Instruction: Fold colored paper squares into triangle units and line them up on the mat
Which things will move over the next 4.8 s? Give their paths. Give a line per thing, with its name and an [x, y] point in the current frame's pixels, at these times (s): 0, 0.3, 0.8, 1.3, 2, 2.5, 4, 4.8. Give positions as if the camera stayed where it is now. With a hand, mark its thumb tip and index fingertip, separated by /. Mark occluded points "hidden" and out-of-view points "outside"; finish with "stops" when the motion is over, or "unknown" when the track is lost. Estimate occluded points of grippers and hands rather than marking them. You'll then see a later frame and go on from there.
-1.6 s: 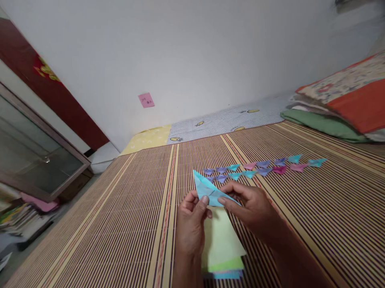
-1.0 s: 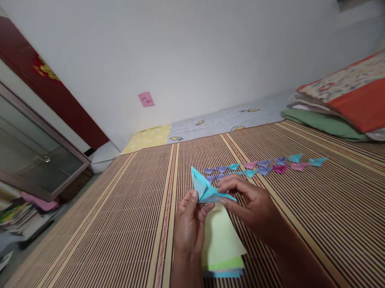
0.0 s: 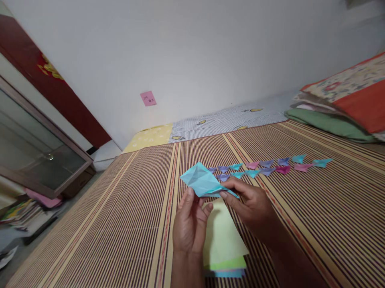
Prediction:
light blue folded paper: [203, 182] [205, 182] [206, 191] [225, 202] [209, 191] [207, 191] [222, 204] [216, 196]
left hand: [195, 187]/[195, 184] [196, 188]/[195, 188] [197, 188]/[196, 189] [222, 201]/[220, 206] [207, 189]/[195, 187] [210, 195]/[206, 191] [216, 200]/[219, 203] [220, 196]/[211, 182]
right hand: [221, 192]/[215, 191] [218, 196]/[214, 196] [219, 198]/[214, 203] [222, 197]/[217, 197] [219, 193]/[214, 189] [223, 194]/[219, 191] [221, 195]/[220, 197] [221, 192]/[221, 195]

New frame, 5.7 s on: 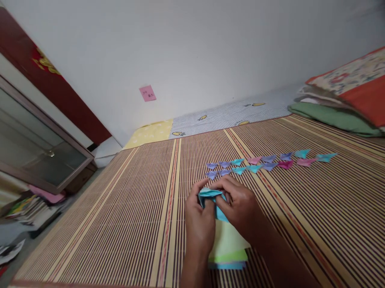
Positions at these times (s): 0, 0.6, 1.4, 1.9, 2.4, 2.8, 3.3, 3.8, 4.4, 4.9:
light blue folded paper: [215, 200] [219, 195] [215, 200] [221, 201] [223, 201] [217, 197] [216, 196] [214, 193] [213, 193] [210, 193]
left hand: [212, 197]/[211, 181] [217, 202]/[216, 188] [211, 190]/[212, 195] [216, 193]/[217, 201] [219, 193]/[219, 204] [210, 189]/[210, 200] [211, 192]/[208, 179] [203, 194]/[207, 185] [209, 207]/[206, 184] [201, 195]/[206, 184]
right hand: [218, 193]/[211, 194] [230, 185]/[223, 187] [219, 186]/[217, 188] [222, 185]/[222, 187] [223, 186]/[223, 191] [222, 184]/[229, 196] [222, 189]/[236, 199] [226, 186]/[217, 181] [223, 188]/[219, 187] [220, 194]/[217, 188]

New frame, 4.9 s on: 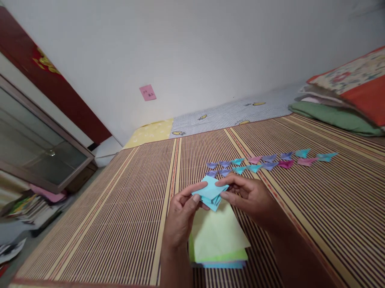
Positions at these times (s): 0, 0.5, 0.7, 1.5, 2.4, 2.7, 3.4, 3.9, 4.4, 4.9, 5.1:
light blue folded paper: [211, 192] [209, 192] [207, 192] [206, 192] [208, 194] [208, 197] [208, 195] [209, 197] [210, 199] [211, 201] [211, 202]
left hand: [201, 194]/[206, 184] [205, 196]/[204, 187] [206, 196]/[202, 186] [209, 192]/[206, 192] [210, 191]/[207, 193] [210, 190]/[208, 196] [205, 187]/[202, 190] [204, 188]/[199, 196] [207, 188]/[200, 195] [211, 191]/[209, 192] [205, 187]/[208, 192]
right hand: [221, 193]/[217, 187] [219, 193]/[215, 189] [217, 202]/[212, 187] [216, 188]/[215, 190] [214, 185]/[220, 195] [214, 188]/[216, 191] [214, 186]/[221, 196] [215, 185]/[220, 195] [217, 185]/[222, 196] stops

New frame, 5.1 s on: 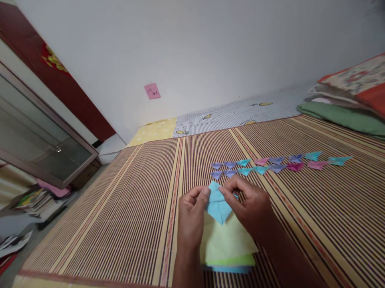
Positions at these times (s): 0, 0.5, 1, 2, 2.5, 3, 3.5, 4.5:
light blue folded paper: [217, 203] [220, 206] [220, 207] [221, 209] [224, 210] [223, 210] [218, 206] [219, 208]
left hand: [211, 188]/[214, 193] [213, 189]/[215, 197] [216, 191]/[217, 199] [217, 192]/[223, 199] [222, 196]/[225, 199] [222, 197]/[222, 204] [214, 194]/[213, 198] [216, 196]/[215, 201]
right hand: [223, 187]/[229, 198] [223, 189]/[229, 200] [223, 190]/[230, 201] [222, 192]/[224, 198] [222, 191]/[223, 196] [220, 192]/[222, 196] [216, 196]/[224, 203] [216, 200]/[224, 214]

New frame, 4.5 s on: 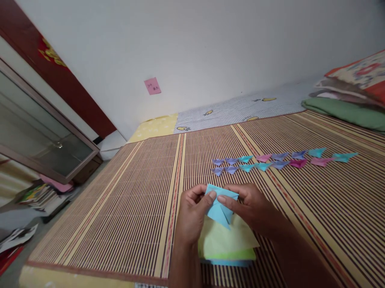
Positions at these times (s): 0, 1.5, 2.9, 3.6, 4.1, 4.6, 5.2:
light blue folded paper: [221, 204] [221, 201] [221, 201] [216, 198] [216, 199] [216, 200] [222, 204]
left hand: [217, 192]/[216, 197] [228, 198]/[222, 205] [227, 199]/[223, 206] [218, 194]/[214, 200] [219, 194]/[215, 200] [219, 195]/[215, 200] [227, 205]/[223, 214]
right hand: [217, 195]/[225, 209] [223, 183]/[225, 192] [221, 184]/[225, 194] [217, 193]/[226, 205] [224, 187]/[230, 197] [227, 194]/[235, 204] [224, 197]/[227, 201]

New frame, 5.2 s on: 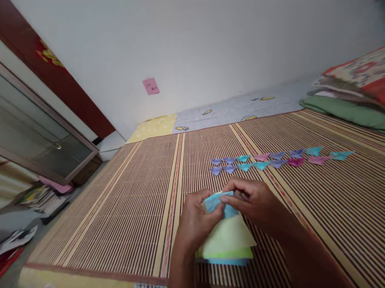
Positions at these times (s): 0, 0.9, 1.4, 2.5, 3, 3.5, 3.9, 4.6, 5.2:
light blue folded paper: [219, 204] [213, 179] [214, 186] [206, 181] [206, 183] [208, 184] [206, 185] [207, 185] [210, 185]
left hand: [224, 205]/[220, 214] [209, 183]/[207, 183] [216, 190]/[213, 188] [207, 183]/[205, 188] [205, 182]/[200, 187] [209, 184]/[202, 189] [206, 183]/[200, 190] [207, 184]/[200, 191] [210, 184]/[202, 192]
right hand: [221, 197]/[224, 201] [221, 184]/[222, 173] [220, 186]/[220, 188] [219, 183]/[222, 190] [215, 183]/[222, 193] stops

